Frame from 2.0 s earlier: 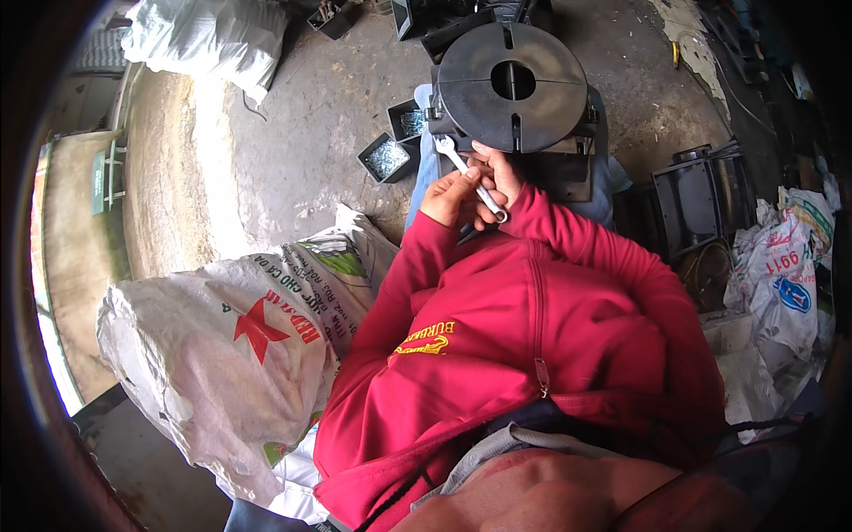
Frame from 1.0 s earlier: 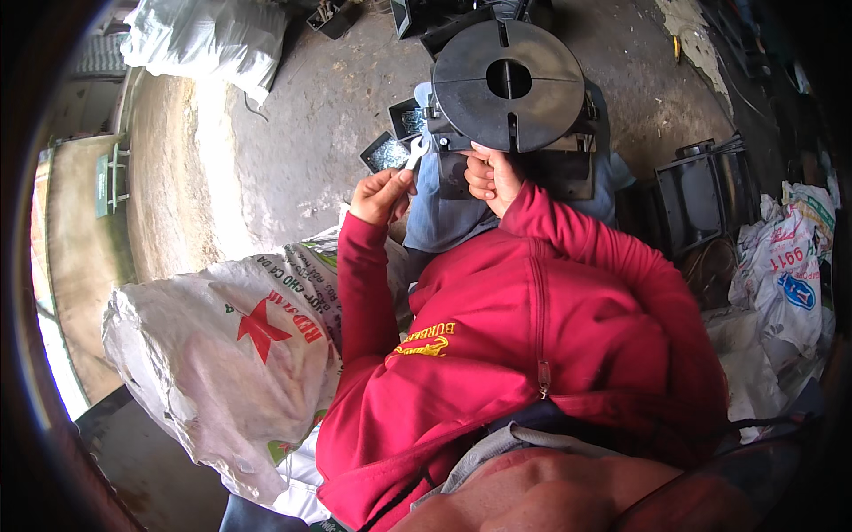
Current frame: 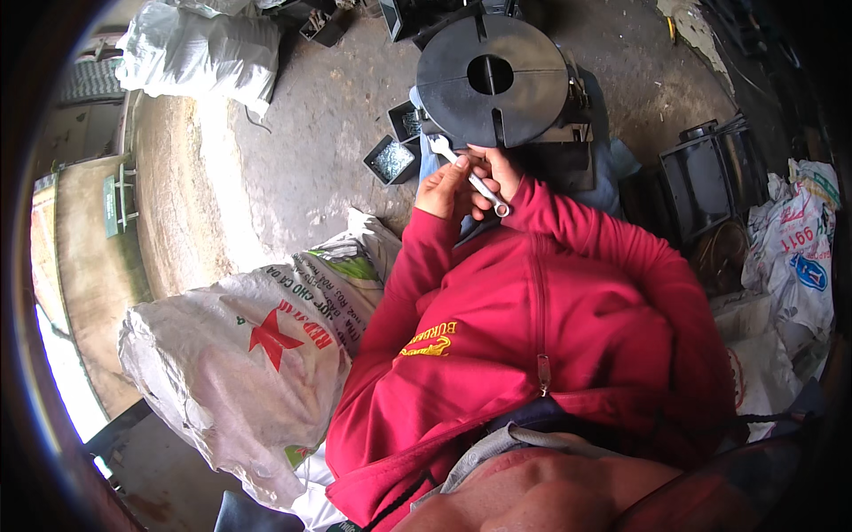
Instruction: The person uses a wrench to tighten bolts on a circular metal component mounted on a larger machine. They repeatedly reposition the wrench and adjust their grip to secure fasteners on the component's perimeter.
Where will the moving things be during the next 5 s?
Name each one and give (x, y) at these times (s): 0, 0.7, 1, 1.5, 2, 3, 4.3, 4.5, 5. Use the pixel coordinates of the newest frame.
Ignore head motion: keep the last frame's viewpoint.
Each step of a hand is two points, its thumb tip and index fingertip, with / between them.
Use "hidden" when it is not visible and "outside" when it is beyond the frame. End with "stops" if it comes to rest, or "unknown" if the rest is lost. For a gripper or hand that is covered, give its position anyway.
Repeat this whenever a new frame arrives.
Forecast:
silver combination wrench: (469, 174) (467, 177) (422, 168) (466, 178) (436, 178) (460, 189) (469, 180) (420, 192) (472, 177)
left hand: (457, 158)/(480, 170) (455, 159)/(473, 171) (419, 169)/(426, 185) (454, 160)/(471, 172) (436, 175)/(442, 188) (448, 166)/(461, 178) (446, 152)/(466, 164) (425, 164)/(432, 185) (450, 152)/(469, 161)
right hand: (476, 143)/(482, 172) (472, 145)/(462, 172) (476, 138)/(451, 156) (476, 143)/(474, 169) (473, 139)/(478, 163) (475, 141)/(474, 171) (470, 143)/(461, 162) (471, 146)/(474, 164) (478, 138)/(459, 166)

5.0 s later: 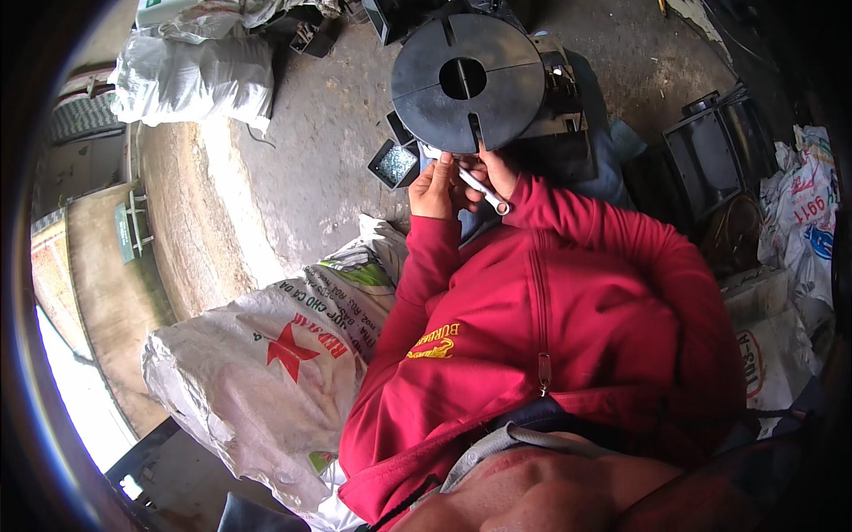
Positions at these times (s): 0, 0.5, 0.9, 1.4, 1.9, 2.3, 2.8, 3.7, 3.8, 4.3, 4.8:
silver combination wrench: (467, 178) (410, 179) (483, 201) (529, 175) (491, 145) (529, 166) (539, 169) (516, 138) (527, 148) stops
black metal assembly with slotted disc: (482, 98) (482, 94) (489, 83) stops
small silver nuts and bolts: hidden hidden (544, 181) (548, 176) (553, 172) hidden hidden (565, 170) hidden hidden hidden
left hand: (442, 156)/(463, 162) (407, 165)/(417, 175) (506, 197)/(508, 189) (540, 177)/(539, 159) (513, 150)/(514, 141) (543, 173)/(541, 155) (542, 175)/(539, 155) (531, 149)/(528, 136) (535, 151)/(535, 130) (524, 146)/(527, 112) (524, 151)/(529, 111)
right hand: (469, 138)/(453, 169) (455, 141)/(471, 161) (554, 133)/(504, 155) (558, 134)/(514, 141) (557, 137)/(524, 136) (563, 132)/(524, 134) (552, 141)/(524, 141) (560, 139)/(552, 139) (564, 131)/(563, 134) (574, 118)/(561, 123) (577, 114)/(559, 120)

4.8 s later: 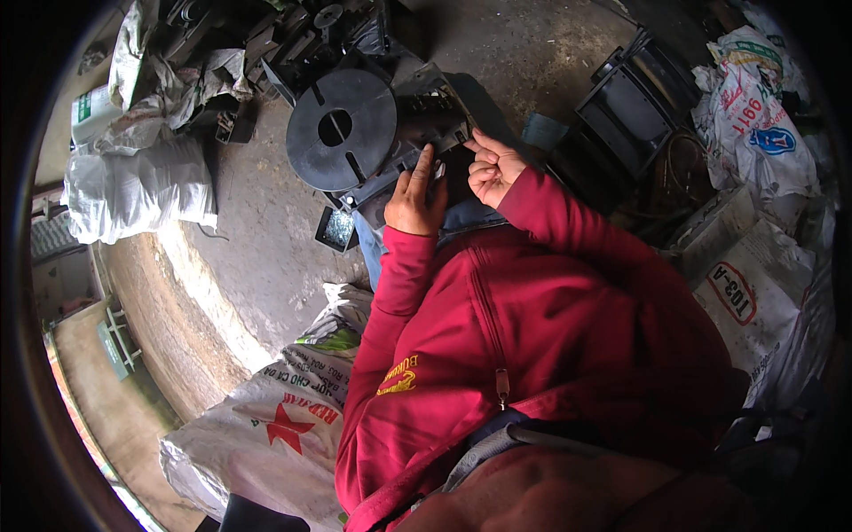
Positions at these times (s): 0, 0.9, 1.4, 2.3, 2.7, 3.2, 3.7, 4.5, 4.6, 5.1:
silver combination wrench: (437, 174) (445, 189) (461, 181) (400, 191) (488, 174) (463, 190) (436, 187) (485, 156) (482, 153) (466, 178)
black metal assembly with slotted disc: (381, 133) (379, 143) (390, 143) (404, 141) (404, 134) (404, 139) stops
left hand: (438, 183)/(428, 146) (450, 196)/(431, 158) (448, 180)/(464, 154) (468, 159)/(480, 143) (475, 156)/(483, 133) (457, 175)/(470, 149) (436, 212)/(431, 176) (477, 158)/(472, 149) (476, 158)/(471, 150) (457, 186)/(457, 161)
right hand: (476, 130)/(464, 140) (478, 134)/(468, 145) (485, 141)/(486, 150) (482, 162)/(467, 152) (476, 152)/(464, 151) (478, 146)/(489, 159) (477, 145)/(486, 154) (479, 149)/(469, 151) (479, 148)/(469, 150) (476, 142)/(476, 160)

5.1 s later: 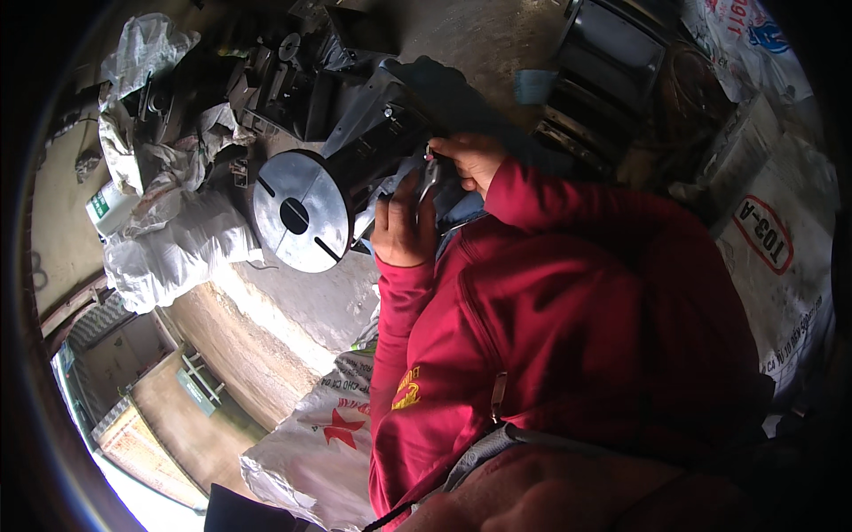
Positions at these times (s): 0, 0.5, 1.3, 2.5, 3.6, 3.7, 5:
silver combination wrench: (427, 184) (437, 150) (417, 168) (372, 205) (410, 176) (410, 176) (414, 160)
left hand: (424, 192)/(410, 174) (425, 163)/(422, 151) (414, 204)/(408, 171) (376, 208)/(358, 190) (415, 207)/(397, 177) (415, 205)/(397, 177) (414, 197)/(405, 162)

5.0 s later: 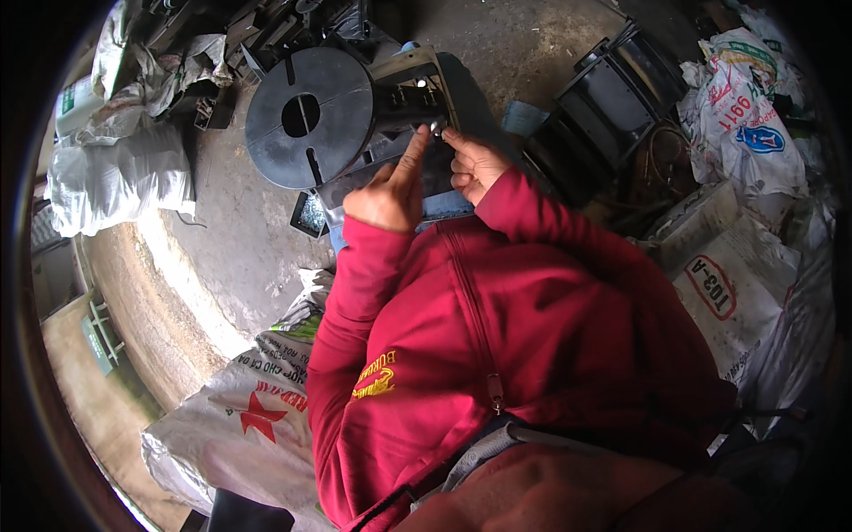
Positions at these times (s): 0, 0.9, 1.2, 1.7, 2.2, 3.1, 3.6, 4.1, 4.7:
silver combination wrench: (429, 136) (446, 137) (420, 142) (424, 147) (423, 137) (443, 130) (439, 130) (455, 139) (449, 129)
left hand: (409, 173)/(423, 133) (438, 146)/(435, 136) (416, 153)/(408, 132) (410, 177)/(416, 143) (407, 172)/(416, 136) (433, 140)/(432, 127) (436, 141)/(425, 132) (443, 153)/(428, 149) (440, 144)/(425, 136)

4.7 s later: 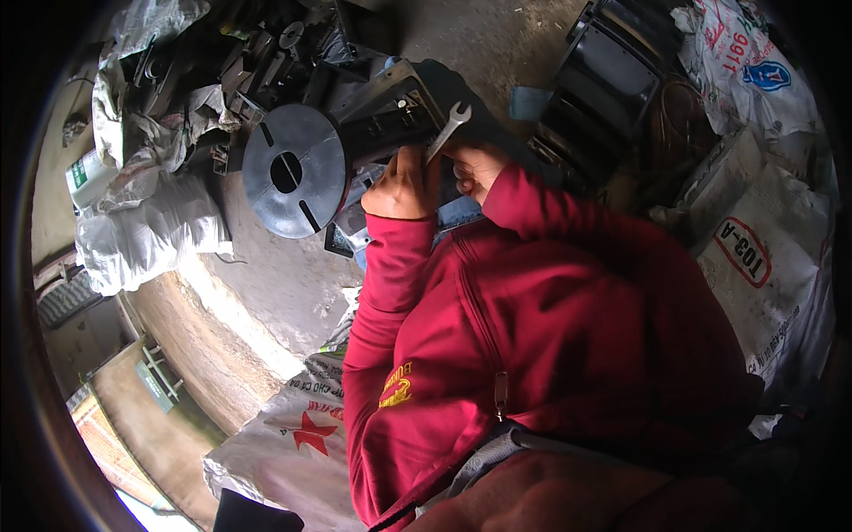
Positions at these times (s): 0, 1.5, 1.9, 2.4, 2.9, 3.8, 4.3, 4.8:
silver combination wrench: (441, 140) (427, 142) (423, 144) (422, 143) (427, 147) (390, 155) (414, 166) (423, 150)
left hand: (435, 156)/(418, 152) (428, 153)/(412, 142) (424, 154)/(412, 140) (425, 154)/(410, 144) (427, 156)/(410, 144) (393, 171)/(389, 160) (414, 180)/(406, 173) (417, 189)/(409, 154)

